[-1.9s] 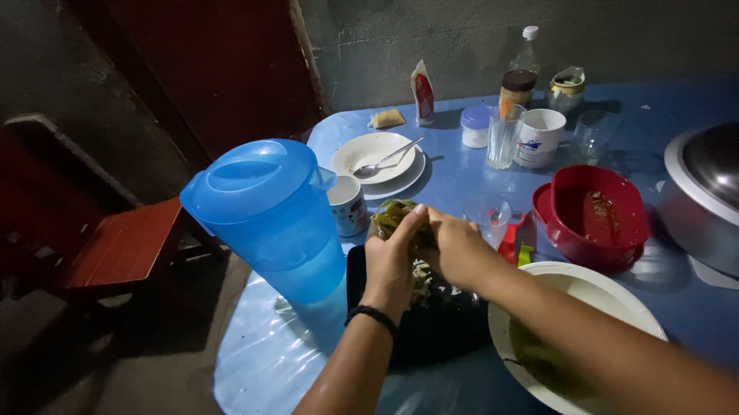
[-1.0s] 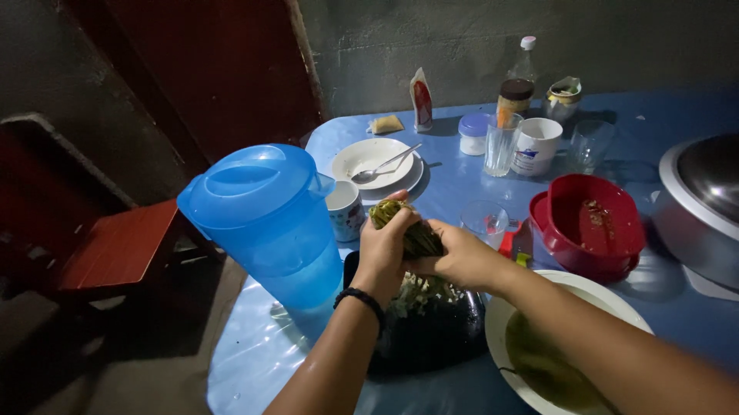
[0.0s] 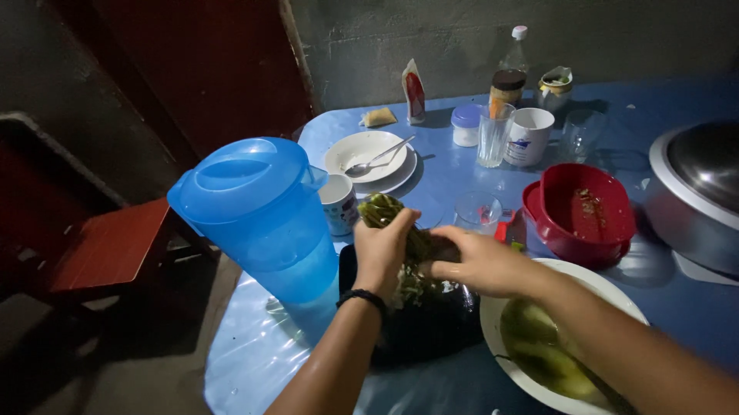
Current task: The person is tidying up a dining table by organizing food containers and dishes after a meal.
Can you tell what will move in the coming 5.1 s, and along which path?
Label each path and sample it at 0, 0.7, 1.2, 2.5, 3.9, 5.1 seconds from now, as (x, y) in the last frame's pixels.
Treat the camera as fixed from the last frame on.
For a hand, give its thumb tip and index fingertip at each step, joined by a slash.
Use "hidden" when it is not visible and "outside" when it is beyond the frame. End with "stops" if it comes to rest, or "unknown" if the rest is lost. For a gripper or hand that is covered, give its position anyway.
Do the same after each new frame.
bunch of cooked leafy greens: (396, 227) (383, 240) (395, 245) (435, 257) (447, 261) (450, 264)
red oval plastic container: (585, 213) (582, 212) (594, 205) (584, 310) (590, 297) (603, 310)
left hand: (414, 211)/(405, 214) (392, 214)/(391, 230) (405, 219)/(406, 228) (454, 235)/(446, 237) (479, 255)/(467, 259) (486, 265)/(475, 259)
right hand: (431, 270)/(430, 234) (585, 241)/(584, 230) (641, 229)/(636, 213) (677, 293)/(656, 298) (676, 251)/(656, 275) (698, 264)/(670, 277)

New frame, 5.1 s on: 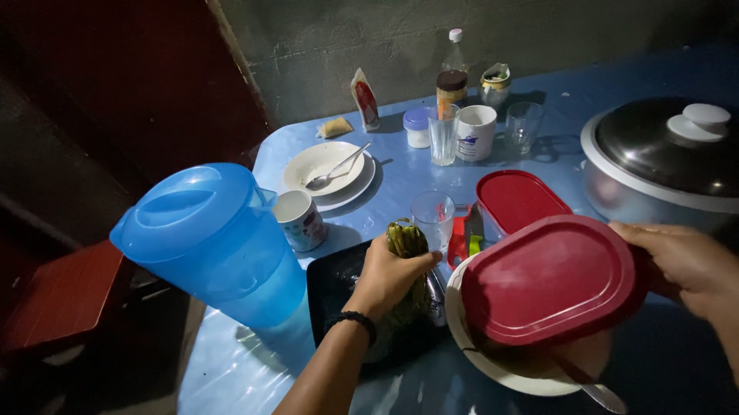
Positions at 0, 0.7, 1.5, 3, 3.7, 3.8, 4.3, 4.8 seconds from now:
bunch of cooked leafy greens: (406, 259) (404, 258) (399, 254) (404, 243) (407, 240) (410, 240) (429, 228) (426, 216)
red oval plastic container: (552, 282) (553, 282) (568, 264) (470, 189) (478, 199) (484, 205) (503, 217) (501, 198)
metal serving spoon: (583, 382) (583, 382) (583, 382) (583, 382) (537, 292) (547, 281) (581, 172) (560, 230)
left hand: (439, 255)/(429, 251) (435, 256)/(425, 254) (430, 254)/(417, 256) (443, 207)/(434, 213) (450, 219)/(439, 214) (451, 224)/(437, 221) (458, 233)/(441, 223) (455, 224)/(445, 214)
right hand: (628, 228)/(608, 243) (626, 229)/(608, 243) (614, 209)/(598, 231) (538, 311)/(561, 310) (577, 308)/(567, 295) (596, 297)/(583, 282) (650, 212)/(633, 198) (621, 256)/(599, 249)

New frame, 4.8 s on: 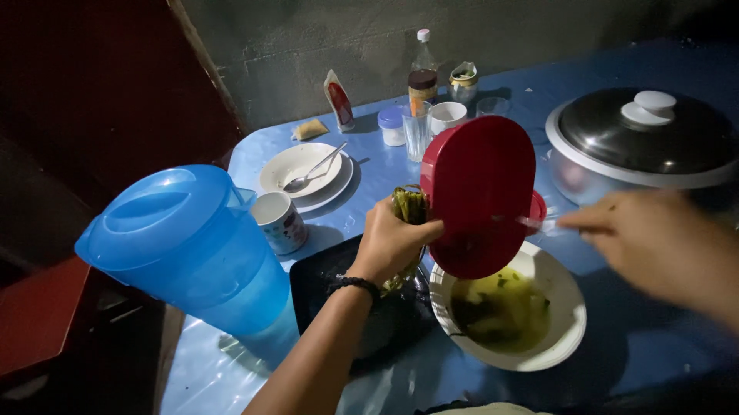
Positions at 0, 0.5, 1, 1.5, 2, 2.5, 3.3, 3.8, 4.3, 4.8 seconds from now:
bunch of cooked leafy greens: (409, 219) (410, 209) (413, 206) (410, 207) (402, 204) (404, 202) (399, 202) (406, 203) (408, 206) (412, 212)
red oval plastic container: (478, 197) (485, 189) (483, 181) (482, 179) (480, 173) (483, 162) (476, 157) (483, 160) (479, 169) (478, 179)
metal serving spoon: (536, 224) (510, 238) (538, 200) (554, 216) (545, 195) (534, 216) (531, 215) (525, 218) (540, 229) (551, 161)
left hand: (437, 224)/(427, 216) (452, 223)/(435, 213) (454, 218)/(437, 208) (445, 219)/(433, 204) (440, 222)/(429, 201) (441, 220)/(430, 190) (438, 213)/(427, 188) (443, 217)/(426, 183) (441, 222)/(429, 196) (446, 226)/(436, 208)
right hand: (590, 245)/(570, 240) (544, 255)/(520, 235) (583, 229)/(563, 210) (595, 244)/(571, 235) (588, 219)/(571, 210) (577, 242)/(571, 236) (566, 233)/(560, 219) (554, 241)/(545, 227) (586, 248)/(578, 232) (603, 200)/(578, 181)

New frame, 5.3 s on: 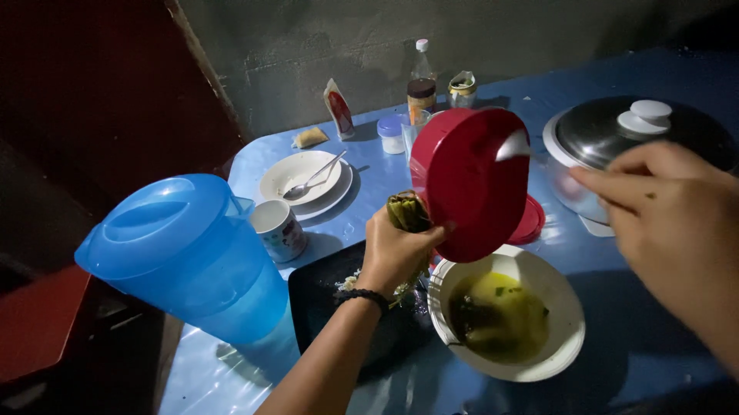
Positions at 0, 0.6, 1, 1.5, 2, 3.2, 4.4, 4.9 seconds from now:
bunch of cooked leafy greens: (408, 217) (404, 229) (404, 217) (408, 220) (397, 223) (404, 226) (394, 223) (395, 219)
red oval plastic container: (471, 184) (468, 183) (469, 187) (475, 190) (469, 185) (474, 191) (451, 165) (459, 159)
metal serving spoon: (543, 159) (539, 158) (538, 168) (530, 250) (531, 253) (563, 248) (523, 203) (526, 214)
left hand: (441, 226)/(428, 211) (440, 223)/(433, 216) (435, 231)/(426, 210) (447, 233)/(434, 219) (439, 235)/(428, 217) (446, 244)/(432, 203) (430, 220)/(416, 210) (435, 215)/(418, 206)
right hand: (603, 206)/(573, 187) (605, 195)/(581, 175) (591, 205)/(564, 184) (570, 263)/(546, 251) (582, 271)/(566, 258) (615, 272)/(604, 272) (573, 221)/(553, 205) (565, 235)/(557, 220)

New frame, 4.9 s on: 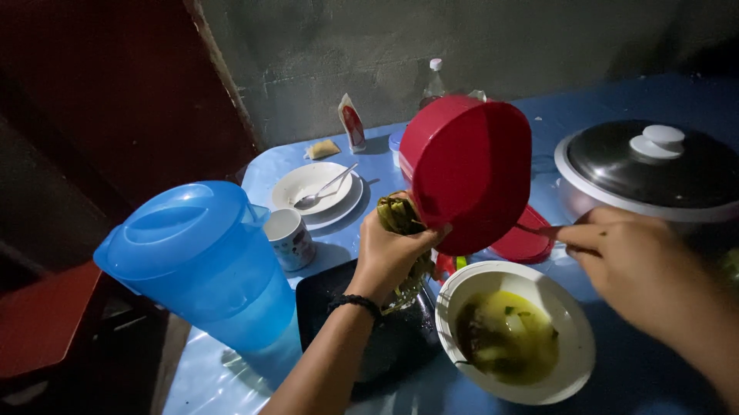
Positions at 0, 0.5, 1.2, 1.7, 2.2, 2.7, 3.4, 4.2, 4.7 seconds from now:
bunch of cooked leafy greens: (404, 231) (404, 229) (397, 227) (392, 242) (420, 273) (431, 273) (412, 235) (512, 189) (505, 200)
red oval plastic container: (466, 174) (468, 170) (456, 169) (443, 188) (471, 214) (488, 215) (513, 214) stops
metal serving spoon: (533, 231) (526, 241) (535, 246) (545, 267) (499, 235) (495, 229) (525, 210) (570, 178) (531, 197)
left hand: (445, 228)/(428, 218) (443, 226)/(429, 200) (436, 226)/(421, 197) (426, 236)/(410, 215) (447, 234)/(436, 242) (466, 231)/(450, 243) (427, 192)/(427, 204) (494, 136)/(514, 160) (498, 210)/(492, 203)
right hand: (573, 253)/(565, 239) (566, 264)/(562, 246) (593, 283)/(587, 271) (604, 295)/(592, 277) (543, 264)/(535, 270) (528, 255)/(525, 263) (547, 223)/(546, 227) (577, 214)/(576, 219) (537, 217)/(538, 211)

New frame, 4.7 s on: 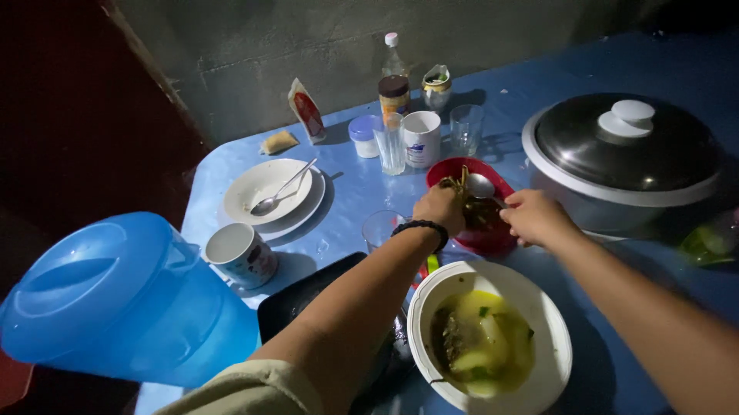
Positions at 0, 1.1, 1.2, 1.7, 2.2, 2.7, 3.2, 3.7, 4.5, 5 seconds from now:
bunch of cooked leafy greens: (468, 202) (468, 230) stops
metal serving spoon: (494, 197) (505, 273) (505, 273) (505, 273) (505, 273) (505, 273) (505, 273) (505, 273) (501, 215) (531, 262)
black square plate: (333, 325) (351, 339) (348, 335) (339, 330) (332, 339) (332, 341) (328, 352) (341, 335) (445, 326) (447, 337)
left hand: (464, 206)/(458, 198) (278, 357)/(275, 358) (284, 361)/(284, 361) (271, 357)/(260, 363) (252, 363)/(248, 361) (249, 363)/(248, 357) (240, 370)/(241, 362) (244, 353)/(245, 344) (345, 317)/(343, 312) (360, 313)/(355, 311)
right hand: (504, 210)/(505, 201) (450, 282)/(448, 275) (467, 279)/(466, 271) (523, 303)/(520, 294) (522, 315)/(521, 305) (534, 323)/(530, 313) (533, 324)/(533, 319) (512, 306)/(509, 300) (500, 224)/(502, 215) (584, 250)/(582, 248)

